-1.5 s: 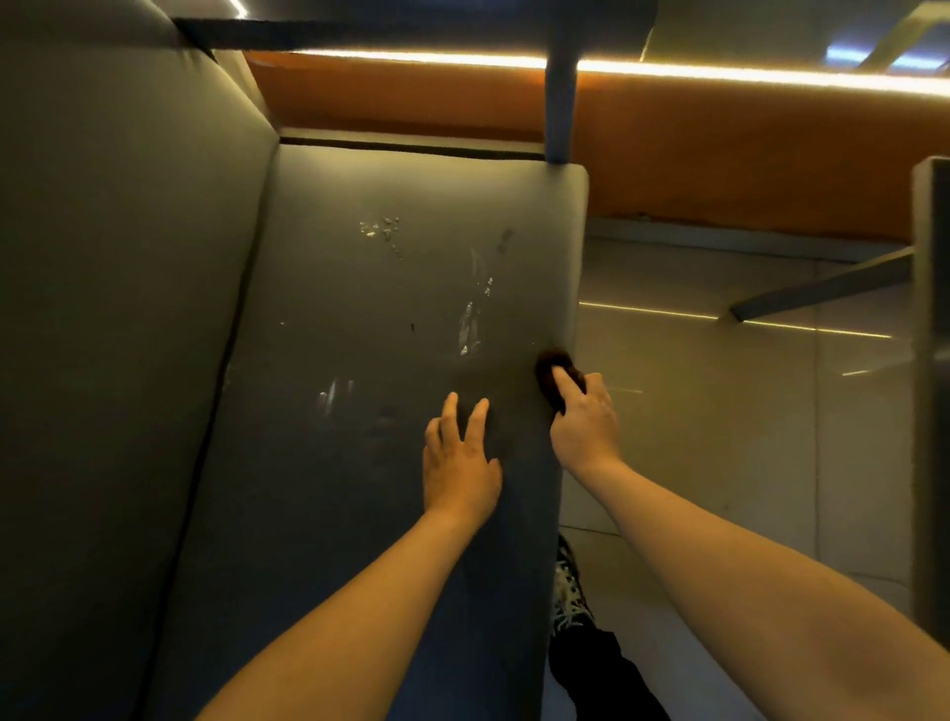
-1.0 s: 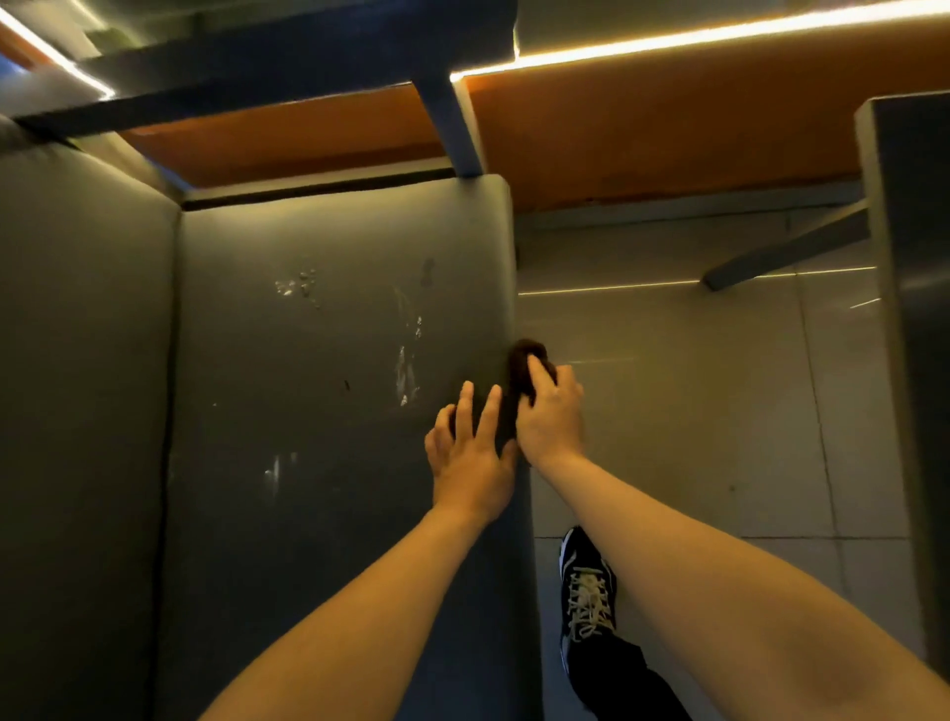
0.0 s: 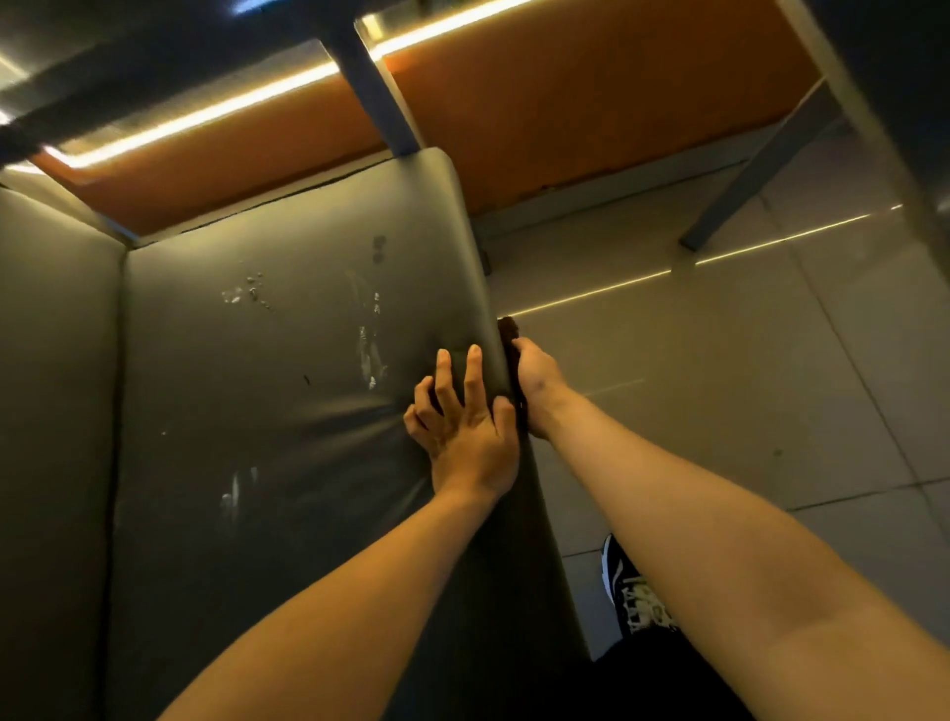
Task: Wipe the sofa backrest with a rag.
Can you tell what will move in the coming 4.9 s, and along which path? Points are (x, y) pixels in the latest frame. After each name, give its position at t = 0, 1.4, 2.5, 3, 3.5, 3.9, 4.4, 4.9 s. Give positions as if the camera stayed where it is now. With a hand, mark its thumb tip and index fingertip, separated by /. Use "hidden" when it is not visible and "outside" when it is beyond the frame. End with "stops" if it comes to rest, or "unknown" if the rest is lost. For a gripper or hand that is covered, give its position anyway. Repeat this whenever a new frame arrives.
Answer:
dark brown rag: (512, 364) (494, 337) (520, 410) (495, 447) (252, 529) (253, 461) (215, 501) (328, 451)
left hand: (500, 402)/(472, 351) (482, 405)/(480, 362) (491, 400)/(478, 359) (473, 424)/(481, 393) (244, 544)/(235, 517) (287, 478)/(265, 446) (232, 509)/(193, 482) (350, 485)/(342, 440)
right hand: (510, 342)/(484, 351) (490, 349)/(495, 318) (523, 400)/(512, 402) (503, 414)/(499, 394) (292, 526)/(288, 488) (313, 487)/(317, 455) (333, 483)/(333, 447) (398, 463)/(394, 418)

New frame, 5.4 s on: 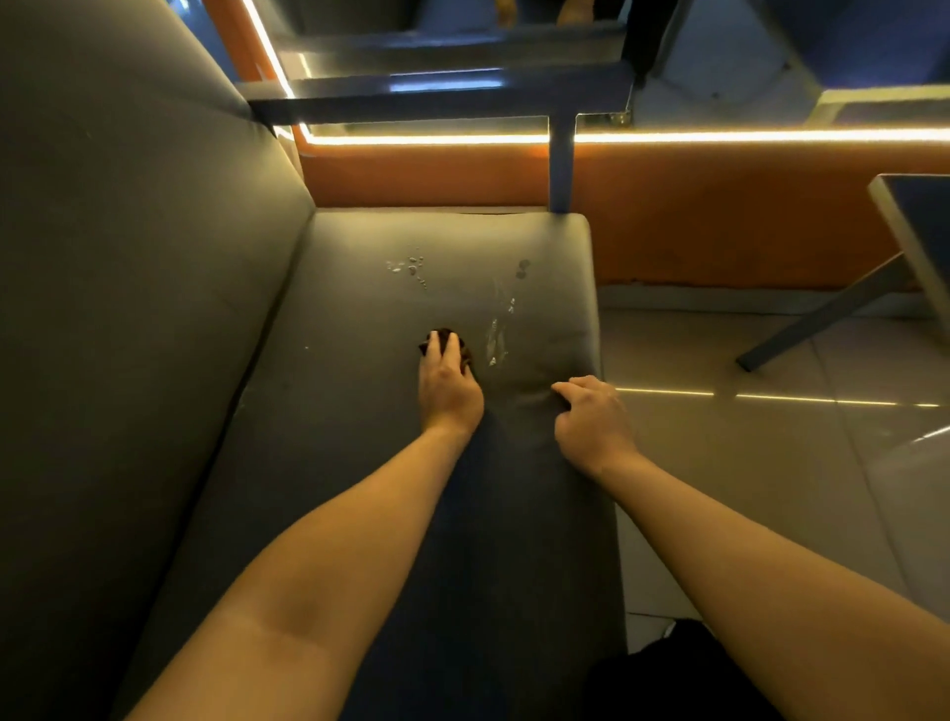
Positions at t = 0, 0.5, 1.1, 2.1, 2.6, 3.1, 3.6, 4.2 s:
dark brown rag: (445, 351) (551, 372) (533, 343) (642, 371) (584, 346) (598, 316) (600, 332) (600, 368)
left hand: (459, 362)/(446, 333) (544, 401)/(553, 367) (553, 362)/(550, 337) (639, 381)/(644, 362) (563, 341)/(564, 328) (583, 347)/(573, 318) (583, 350)/(572, 319) (586, 325)/(568, 294)
right hand: (569, 412)/(557, 385) (578, 403)/(561, 386) (600, 406)/(577, 384) (656, 391)/(641, 378) (572, 374)/(571, 341) (599, 318)/(590, 316) (604, 337)/(596, 334) (603, 338)/(590, 354)

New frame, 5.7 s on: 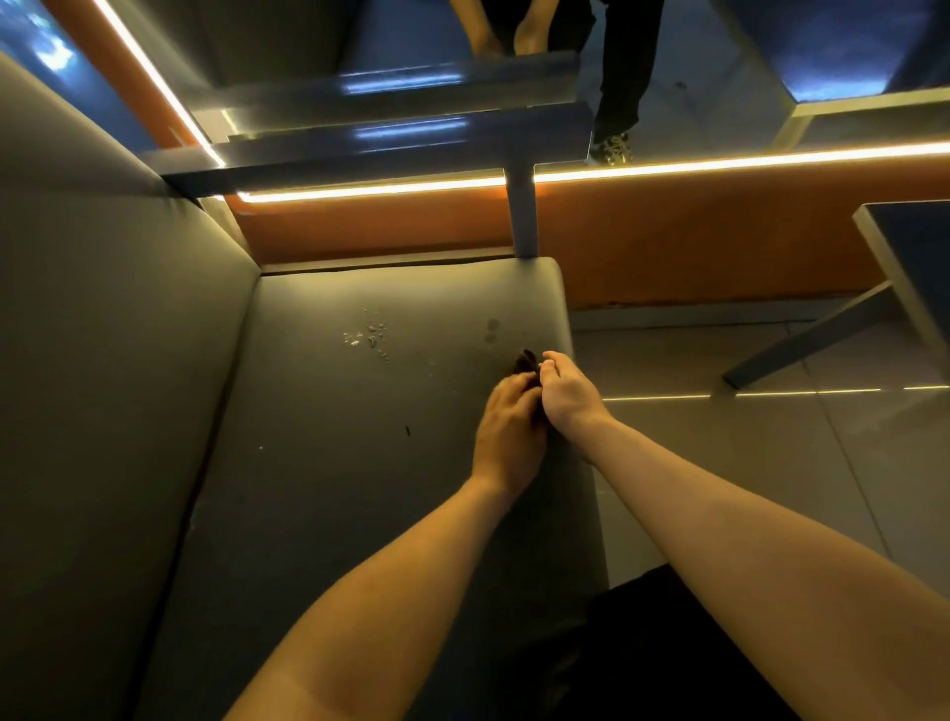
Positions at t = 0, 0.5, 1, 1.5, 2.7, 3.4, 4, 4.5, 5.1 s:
dark brown rag: (530, 372) (451, 353) (463, 340) (566, 339) (526, 312) (610, 375) (569, 288) (572, 319) (570, 375)
left hand: (540, 414)/(542, 381) (462, 378)/(457, 347) (459, 366)/(461, 337) (570, 364)/(573, 342) (523, 334)/(525, 309) (611, 354)/(618, 328) (553, 321)/(536, 294) stops
right hand: (547, 361)/(542, 355) (543, 384)/(534, 364) (566, 373)/(552, 348) (585, 345)/(570, 337) (597, 349)/(581, 344) (617, 339)/(618, 324) (566, 298)/(564, 280) (571, 324)/(559, 318) (568, 370)/(553, 365)

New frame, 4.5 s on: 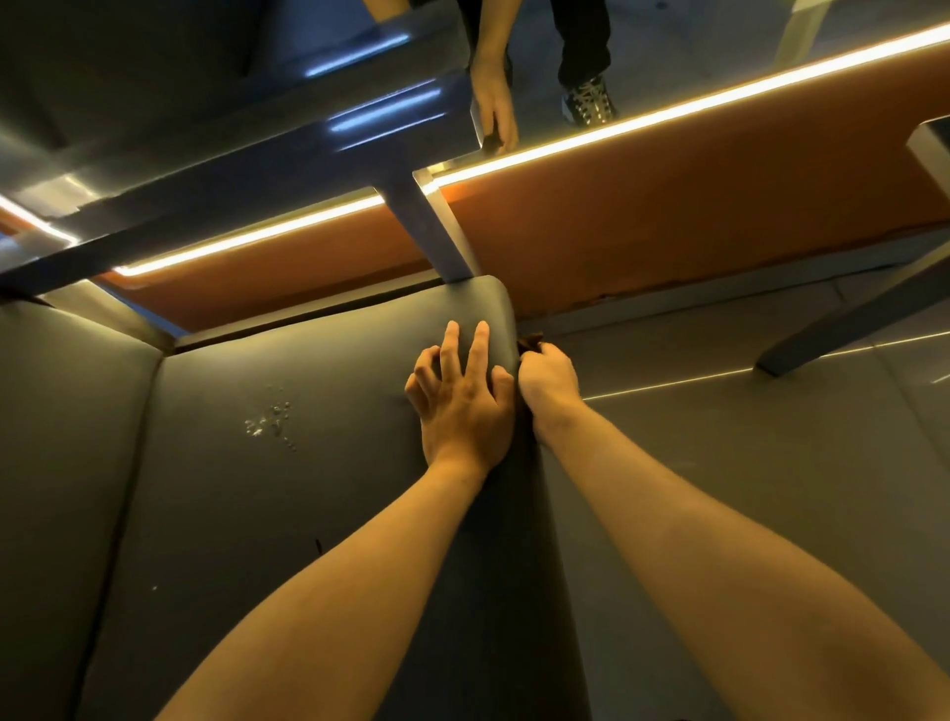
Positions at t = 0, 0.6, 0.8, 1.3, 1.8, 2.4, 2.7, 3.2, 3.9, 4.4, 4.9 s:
dark brown rag: (530, 349) (541, 417) (540, 402) (514, 366) (515, 476) (299, 532) (333, 550) (304, 520) (296, 526) (367, 567) (339, 549)
left hand: (497, 370)/(477, 327) (496, 370)/(478, 327) (497, 372)/(479, 329) (487, 371)/(476, 334) (494, 473)/(504, 435) (297, 563)/(279, 516) (344, 576)/(332, 540) (296, 542)/(289, 498) (297, 556)/(289, 513) (368, 598)/(371, 566) (336, 563)/(343, 539)
right hand: (527, 358)/(516, 348) (538, 412)/(520, 407) (539, 393)/(523, 383) (511, 380)/(508, 360) (495, 448)/(495, 419) (371, 539)/(382, 487) (392, 552)/(382, 484) (398, 566)/(377, 491) (406, 552)/(380, 487) (407, 555)/(383, 491) (387, 557)/(384, 502)

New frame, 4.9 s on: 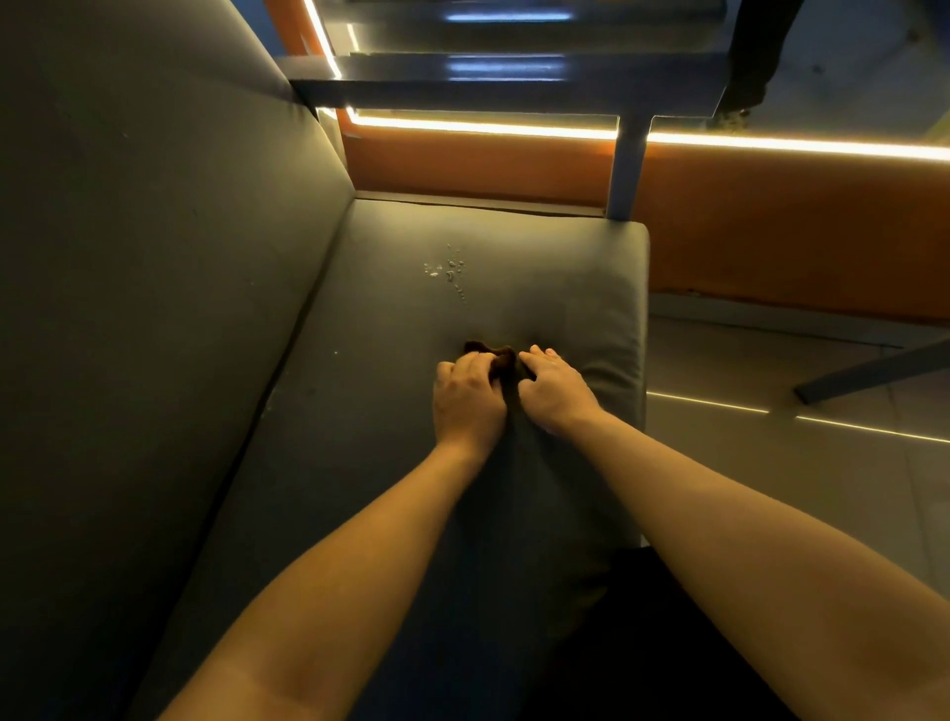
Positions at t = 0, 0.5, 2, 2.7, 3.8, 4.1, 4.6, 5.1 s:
dark brown rag: (494, 364) (488, 335) (464, 243) (506, 225) (423, 281) (445, 260) (534, 239) (531, 245)
left hand: (493, 370)/(495, 361) (476, 301)/(496, 292) (425, 318)/(396, 292) (428, 318)/(400, 293) (435, 324)/(375, 290) (435, 325)/(378, 291) (432, 323)/(414, 288) (539, 292)/(521, 260)
right hand: (528, 381)/(525, 350) (494, 307)/(497, 289) (466, 252)/(449, 230) (506, 232)/(500, 211) (440, 292)/(414, 285) (443, 278)/(427, 269) (541, 251)/(527, 240) (538, 249)/(520, 236)

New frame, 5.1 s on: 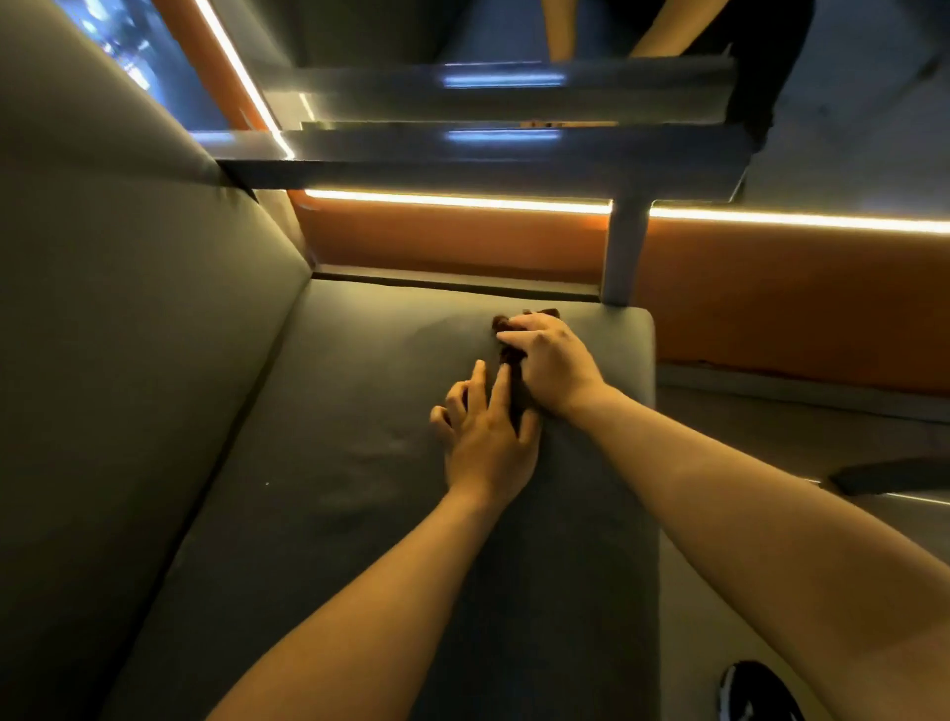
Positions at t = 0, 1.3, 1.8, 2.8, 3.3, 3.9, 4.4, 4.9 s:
dark brown rag: (517, 342) (590, 328) (650, 328) (595, 321) (508, 327) (540, 313) (422, 312) (464, 288)
left hand: (525, 406)/(503, 363) (600, 406)/(572, 361) (598, 408)/(569, 358) (614, 343)/(608, 308) (484, 319)/(492, 294) (551, 319)/(551, 302) (423, 322)/(430, 298) (467, 302)/(475, 284)
right hand: (524, 349)/(504, 330) (591, 336)/(583, 310) (668, 347)/(655, 313) (624, 342)/(626, 314) (554, 345)/(556, 318) (569, 355)/(574, 325) (494, 349)/(482, 313) (480, 352)/(475, 322)

